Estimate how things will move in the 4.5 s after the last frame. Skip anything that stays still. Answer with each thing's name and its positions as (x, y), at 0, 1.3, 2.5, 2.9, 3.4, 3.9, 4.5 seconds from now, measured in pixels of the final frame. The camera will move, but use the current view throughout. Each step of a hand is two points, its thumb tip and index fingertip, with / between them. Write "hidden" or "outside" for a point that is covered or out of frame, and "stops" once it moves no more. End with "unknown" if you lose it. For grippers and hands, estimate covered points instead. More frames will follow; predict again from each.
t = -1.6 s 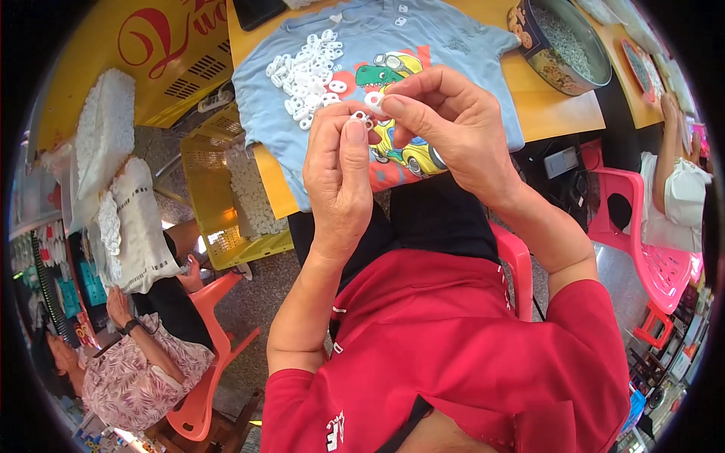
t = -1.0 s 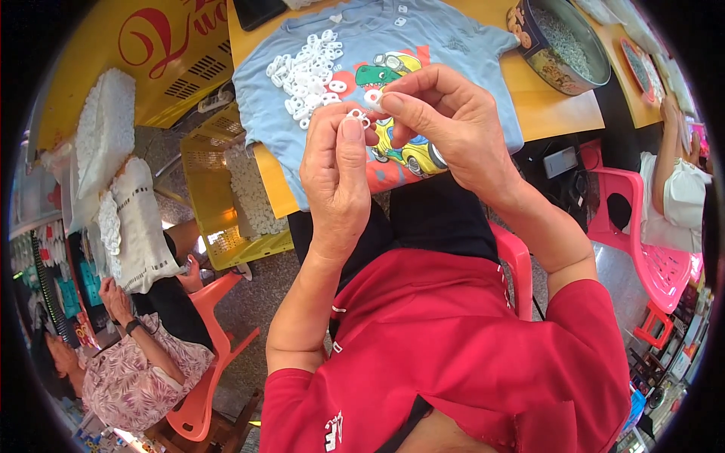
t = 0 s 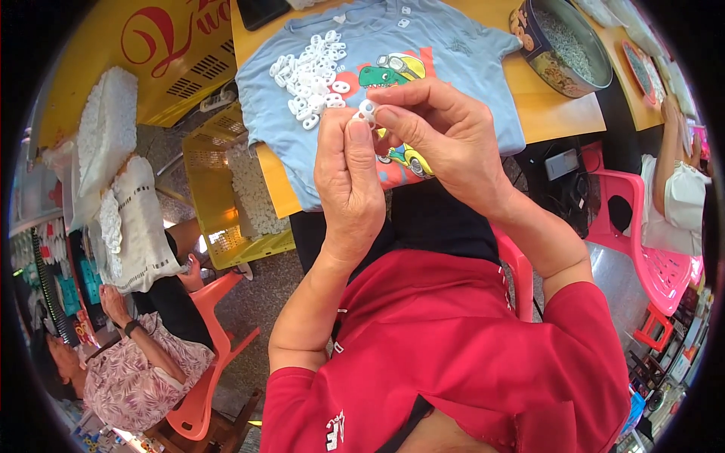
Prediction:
small white plastic cord-lock insert: (361, 117) (354, 178) hidden hidden hidden hidden hidden
white oval plastic cord-lock shell: (368, 108) (353, 164) hidden hidden hidden hidden hidden
left hand: (361, 122)/(377, 128) (343, 212)/(404, 121) (320, 136)/(340, 149) (307, 136)/(329, 150) (304, 132)/(326, 146) (303, 130)/(326, 144) (310, 138)/(335, 139)
right hand: (387, 119)/(374, 101) (382, 166)/(357, 150) (369, 61)/(367, 56) (332, 92)/(337, 85) (335, 83)/(334, 75) (332, 82)/(332, 75) (336, 86)/(340, 79)

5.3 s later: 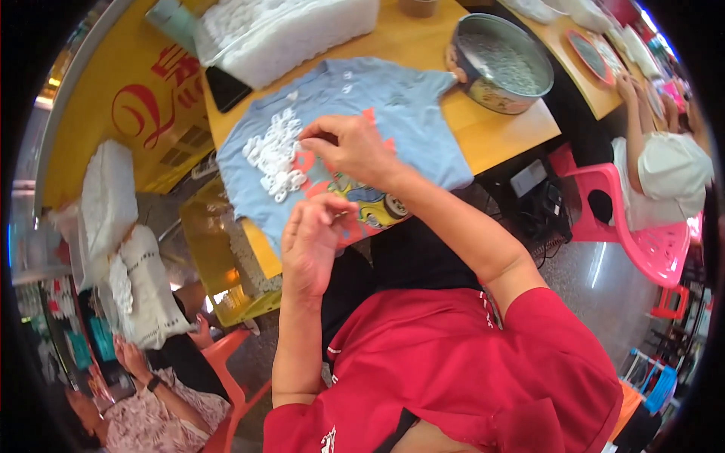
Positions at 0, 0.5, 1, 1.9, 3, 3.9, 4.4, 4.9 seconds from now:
small white plastic cord-lock insert: (347, 88) hidden hidden hidden (361, 173) (358, 172) (364, 179) (368, 180)
left hand: (305, 208)/(321, 219) (307, 209)/(322, 222) (301, 212)/(316, 223) (297, 211)/(314, 221) (353, 181)/(355, 176) (353, 176)/(354, 171) (357, 180)/(357, 176) (361, 183)/(360, 178)
right hand: (306, 145)/(305, 139) (322, 107)/(322, 101) (322, 83)/(322, 74) (352, 86)/(348, 75) (372, 182)/(367, 167) (379, 152)/(376, 143) (384, 98)/(390, 92) (392, 91)/(394, 84)

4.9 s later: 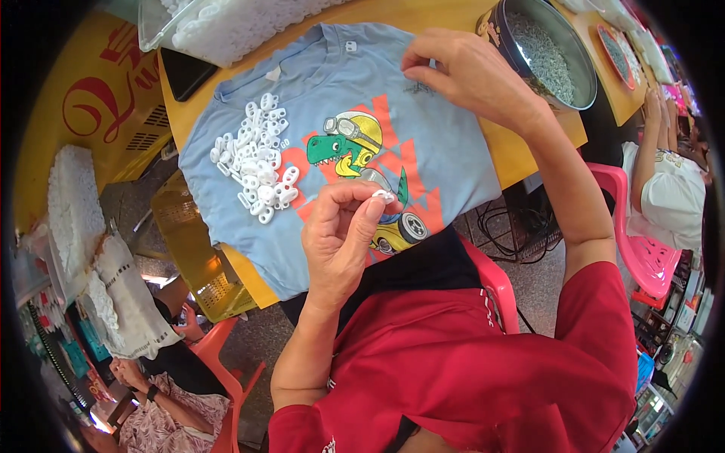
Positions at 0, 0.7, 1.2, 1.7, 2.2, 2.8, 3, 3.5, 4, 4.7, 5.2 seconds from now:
small white plastic cord-lock insert: (384, 196) (380, 196) (372, 181) (369, 181) (367, 182) (369, 180) (370, 182) (374, 188) (372, 185) (363, 190) (368, 195)
left hand: (377, 204)/(375, 195) (374, 203)/(374, 196) (369, 191)/(367, 180) (367, 190)/(367, 180) (370, 191)/(371, 183) (367, 189)/(373, 186) (364, 191)/(379, 192) (363, 198)/(381, 199) (368, 196)/(379, 198) (349, 195)/(364, 209) (356, 202)/(375, 210)
right hand: (416, 71)/(418, 62) (418, 59)/(421, 55) (400, 170)/(382, 161) (388, 184)/(372, 169) (382, 187)/(368, 169) (388, 179)/(376, 169) (388, 180)/(377, 171) (394, 196)/(390, 185) (387, 197)/(385, 188) (389, 195)/(386, 179) (385, 202)/(393, 189)

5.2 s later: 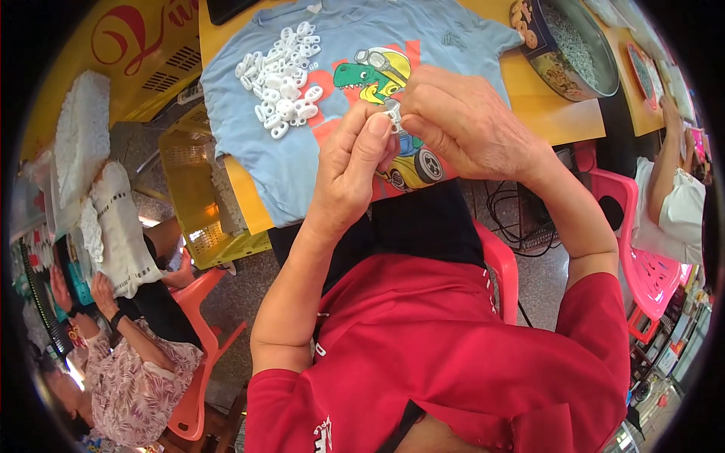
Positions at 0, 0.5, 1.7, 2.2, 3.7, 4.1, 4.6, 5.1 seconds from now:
small white plastic cord-lock insert: (392, 116) (392, 112) (277, 166) (309, 124) (319, 125) (320, 144) (316, 186) (259, 76)
white oval plastic cord-lock shell: hidden hidden hidden (335, 104) (326, 117) (320, 133) (315, 172) (258, 66)
tiny metal spring: hidden hidden (285, 159) (320, 120) hidden hidden hidden hidden
left hand: (379, 119)/(396, 135) (384, 123)/(391, 135) (269, 169)/(290, 182) (298, 129)/(322, 143) (317, 140)/(344, 140) (314, 161)/(331, 137) (305, 207)/(339, 101) (342, 152)/(352, 110)
right hand: (409, 125)/(418, 114) (404, 129)/(413, 127) (321, 85)/(319, 72) (357, 94)/(326, 88) (343, 124)/(323, 106) (344, 135)/(322, 117) (339, 177)/(317, 164) (288, 88)/(271, 58)

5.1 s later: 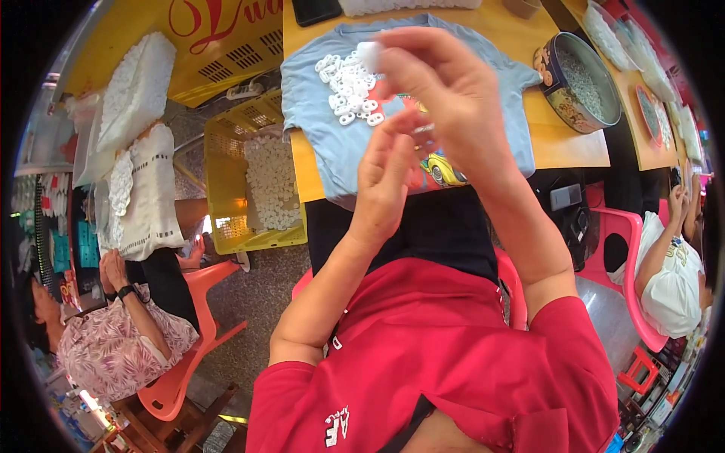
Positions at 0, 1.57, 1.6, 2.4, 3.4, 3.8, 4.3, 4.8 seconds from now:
left hand: (403, 137)/(411, 112) (332, 240)/(340, 244) (319, 240)/(328, 244) (226, 242)/(231, 240) (424, 126)/(425, 120) (440, 117)/(442, 110) (440, 102)/(442, 101) (445, 112)/(446, 110)
right hand: (389, 71)/(375, 51) (390, 89)/(387, 84) (392, 91)/(388, 85) (414, 113)/(403, 107) (443, 123)/(439, 113) (459, 111)/(454, 100) (472, 100)/(460, 96) (487, 91)/(483, 117)

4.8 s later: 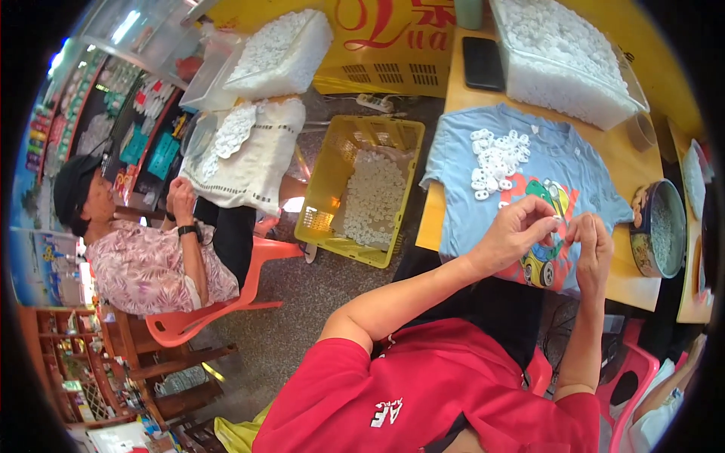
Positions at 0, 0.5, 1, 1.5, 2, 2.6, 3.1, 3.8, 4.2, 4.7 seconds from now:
small white plastic cord-lock insert: (557, 220) (527, 207) (528, 212) (526, 212) (525, 213) (525, 213) (524, 213) (526, 214) stops
left hand: (552, 221)/(553, 219) (522, 208)/(525, 206) (524, 212)/(525, 211) (522, 212)/(524, 210) (521, 213)/(523, 209) (521, 213)/(523, 209) (519, 213)/(521, 210) (521, 214)/(523, 211) (520, 213)/(524, 210) (526, 215)/(528, 212)
right hand: (587, 216)/(576, 235) (609, 197)/(607, 193) (577, 148)/(579, 142) (598, 166)/(599, 160) (602, 201)/(603, 196) (605, 199)/(606, 194) (596, 205)/(601, 203) stops

